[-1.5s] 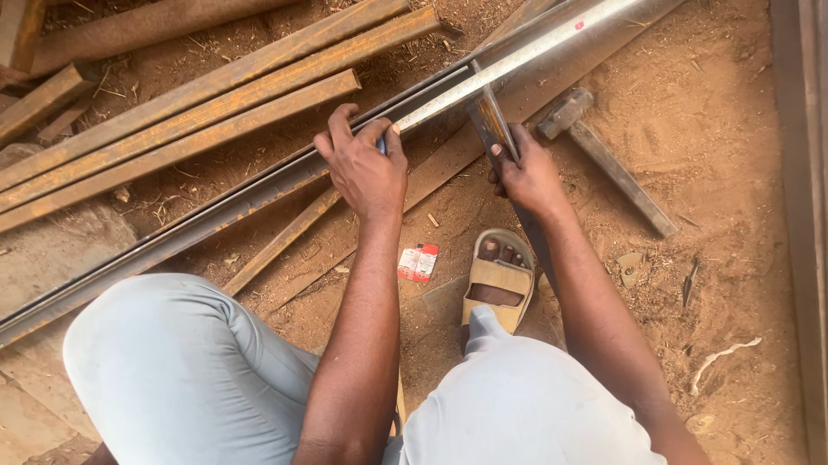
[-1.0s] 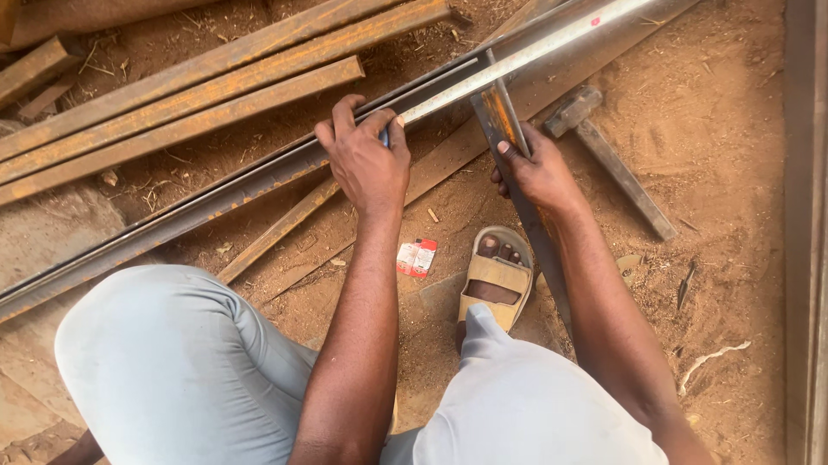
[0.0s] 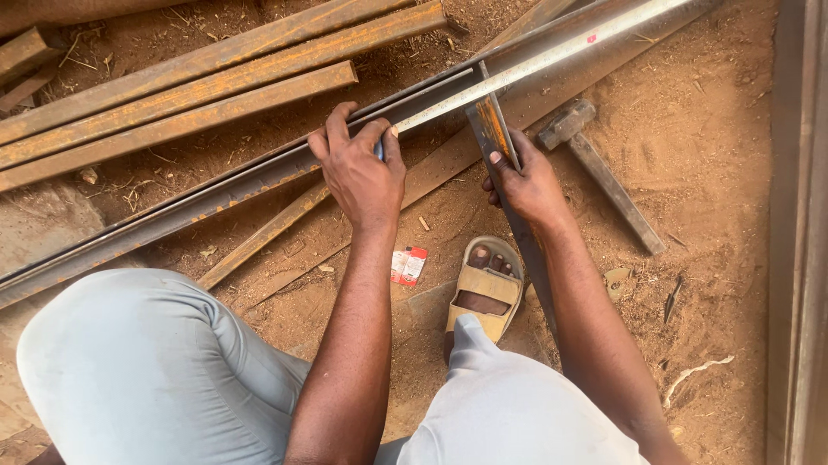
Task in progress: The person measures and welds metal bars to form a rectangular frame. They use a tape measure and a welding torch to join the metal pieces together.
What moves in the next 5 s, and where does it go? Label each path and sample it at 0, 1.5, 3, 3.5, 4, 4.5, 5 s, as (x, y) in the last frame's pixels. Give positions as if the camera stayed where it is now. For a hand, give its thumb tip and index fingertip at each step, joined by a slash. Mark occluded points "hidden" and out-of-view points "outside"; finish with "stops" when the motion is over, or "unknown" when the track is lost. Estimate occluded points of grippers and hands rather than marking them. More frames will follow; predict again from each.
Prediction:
blue tape measure: (379, 147) (377, 150) (372, 126) (373, 131) (369, 125) stops
left hand: (390, 133)/(383, 131) (391, 140)/(381, 132) (382, 123)/(374, 116) (382, 120)/(376, 120) (378, 129)/(374, 124) stops

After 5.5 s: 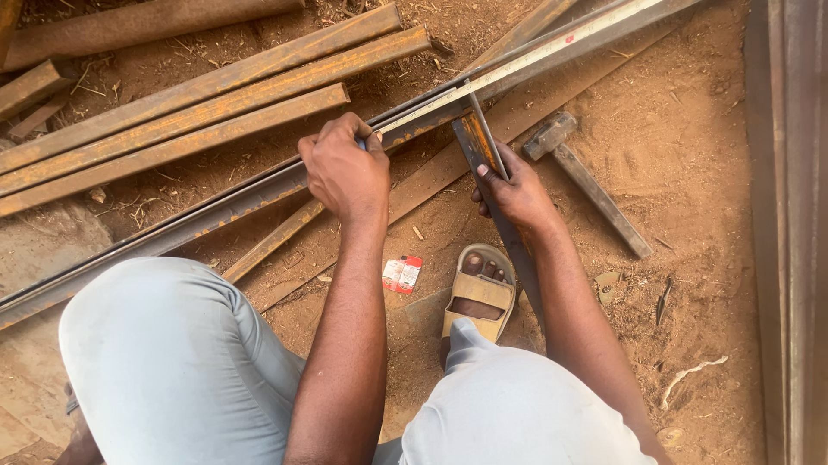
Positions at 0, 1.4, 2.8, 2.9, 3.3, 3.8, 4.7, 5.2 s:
blue tape measure: (362, 142) (363, 138) (363, 137) (364, 137) (366, 139) (383, 214) (373, 211) (373, 211)
left hand: (370, 142)/(368, 141) (366, 144)/(364, 140) (362, 145)/(366, 141) (363, 149)/(366, 143) (369, 140)/(368, 137) (417, 229)/(388, 175) (469, 94)/(473, 111) (461, 103)/(458, 123)

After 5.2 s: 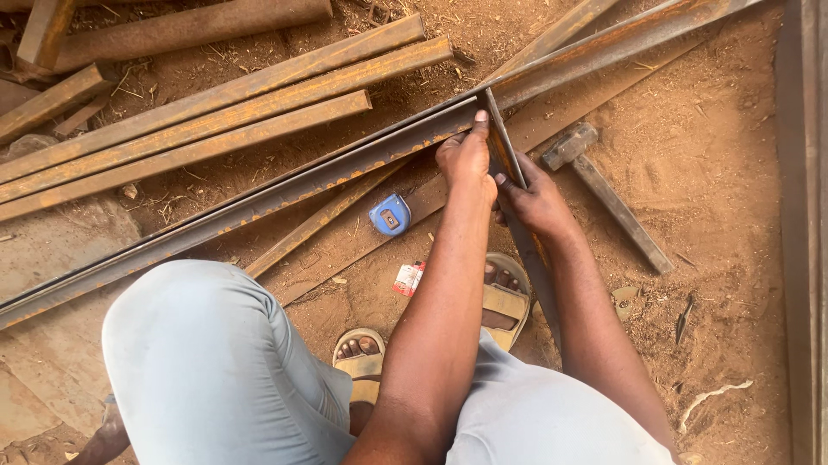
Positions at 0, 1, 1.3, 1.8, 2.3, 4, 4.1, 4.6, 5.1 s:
rusty angle iron crossbar: (524, 243) (514, 235) (506, 226) (506, 220) (503, 212) (535, 259) stops
left hand: (481, 112)/(477, 131) (476, 115)/(477, 120) (478, 114)/(464, 118) (479, 127)/(459, 129) (524, 209)/(496, 178) (540, 219)/(485, 187) (540, 216)/(485, 183) (539, 207)/(487, 171) (540, 204)/(492, 174)
right hand: (496, 177)/(495, 155) (489, 107)/(489, 114) (490, 110)/(507, 106) (489, 108)/(523, 91) (486, 107)/(519, 93) unknown

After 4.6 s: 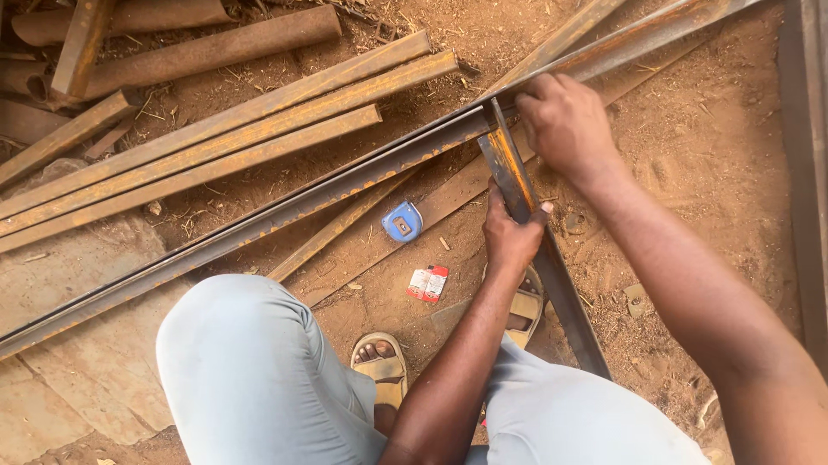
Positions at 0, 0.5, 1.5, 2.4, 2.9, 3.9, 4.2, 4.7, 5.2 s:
rusty angle iron crossbar: (546, 254) (546, 254) (545, 254) (546, 254) (551, 254) (549, 255) (545, 257) (459, 245) (541, 348)
left hand: (548, 208)/(494, 175) (548, 206)/(500, 177) (546, 205)/(505, 177) (548, 204)/(496, 173) (549, 202)/(497, 170) (548, 204)/(509, 176) (540, 205)/(492, 168) (483, 197)/(479, 181) (464, 155)/(452, 135)
right hand: (527, 101)/(524, 102) (528, 98)/(520, 98) (503, 101)/(504, 99) (511, 112)/(507, 111) (527, 88)/(514, 107) (510, 112)/(508, 112) (493, 151)/(496, 124) (432, 132)/(444, 98) (503, 193)/(528, 161)

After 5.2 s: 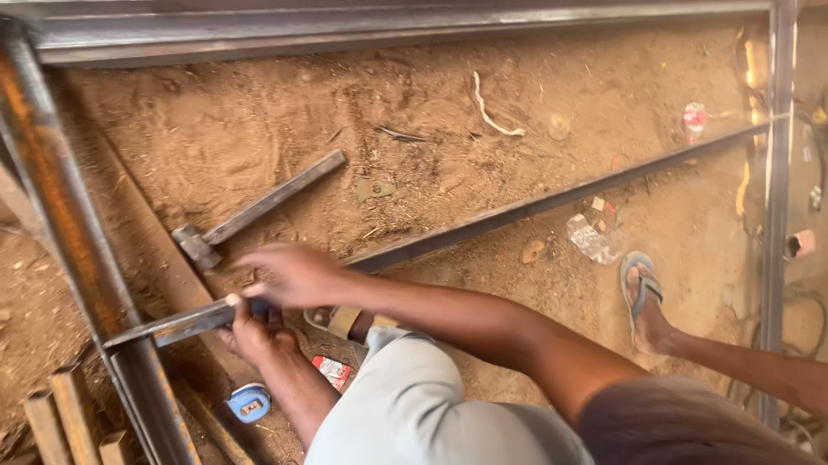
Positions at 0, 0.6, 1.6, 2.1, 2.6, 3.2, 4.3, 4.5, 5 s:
blue tape measure: (248, 403) (248, 403) (289, 321) (273, 378) (274, 345) (266, 394) (181, 377) (184, 368) (179, 365)
rusty angle iron crossbar: (446, 239) (330, 245) (286, 264) (313, 262) (313, 262) (313, 262) (302, 249) (304, 251) (297, 261)
left hand: (235, 292)/(220, 293) (273, 257)/(243, 282) (296, 292)/(295, 282) (286, 341)/(278, 341) (298, 305)/(274, 304) (272, 372)/(264, 369) (185, 354)/(181, 361) (193, 349)/(188, 354) (197, 353)/(192, 354)
right hand: (249, 293)/(223, 264) (347, 235)/(336, 226) (295, 278)/(289, 271) (264, 189)/(248, 195) (288, 288)/(284, 283) (292, 159)/(295, 154) (315, 237)/(314, 233) (300, 245)/(319, 240) (296, 253)/(320, 251)

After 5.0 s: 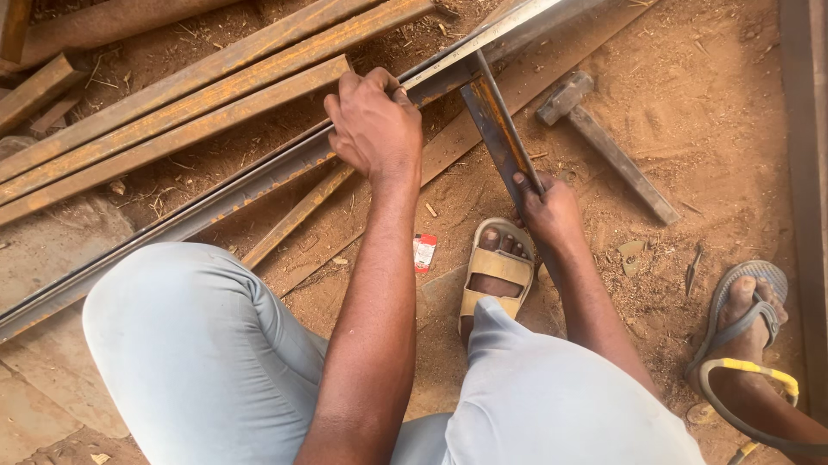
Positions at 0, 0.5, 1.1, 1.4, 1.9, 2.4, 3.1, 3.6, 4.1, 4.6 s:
blue tape measure: (393, 94) (394, 96) (407, 121) (412, 162) (464, 147) (494, 179) (507, 185) stops
rusty angle iron crossbar: (525, 191) (525, 190) (528, 186) (528, 187) (529, 187) (527, 184) (526, 172) (526, 169) (549, 226) (549, 227)
left hand: (394, 103)/(395, 99) (397, 105)/(396, 100) (414, 111)/(413, 113) (439, 157)/(405, 127) (466, 113)/(459, 111) (531, 172)/(506, 166) (548, 175)/(522, 177) (549, 173)/(521, 175) (550, 170)/(515, 167) (550, 170)/(525, 174)
right hand: (515, 178)/(515, 199) (515, 178)/(516, 200) (518, 179)/(518, 195) (519, 177)/(522, 193) (520, 178)/(521, 192) (524, 182)/(522, 193) (527, 183)/(526, 184) (526, 182)/(531, 189) (618, 239)/(626, 225) (748, 295)/(758, 294)

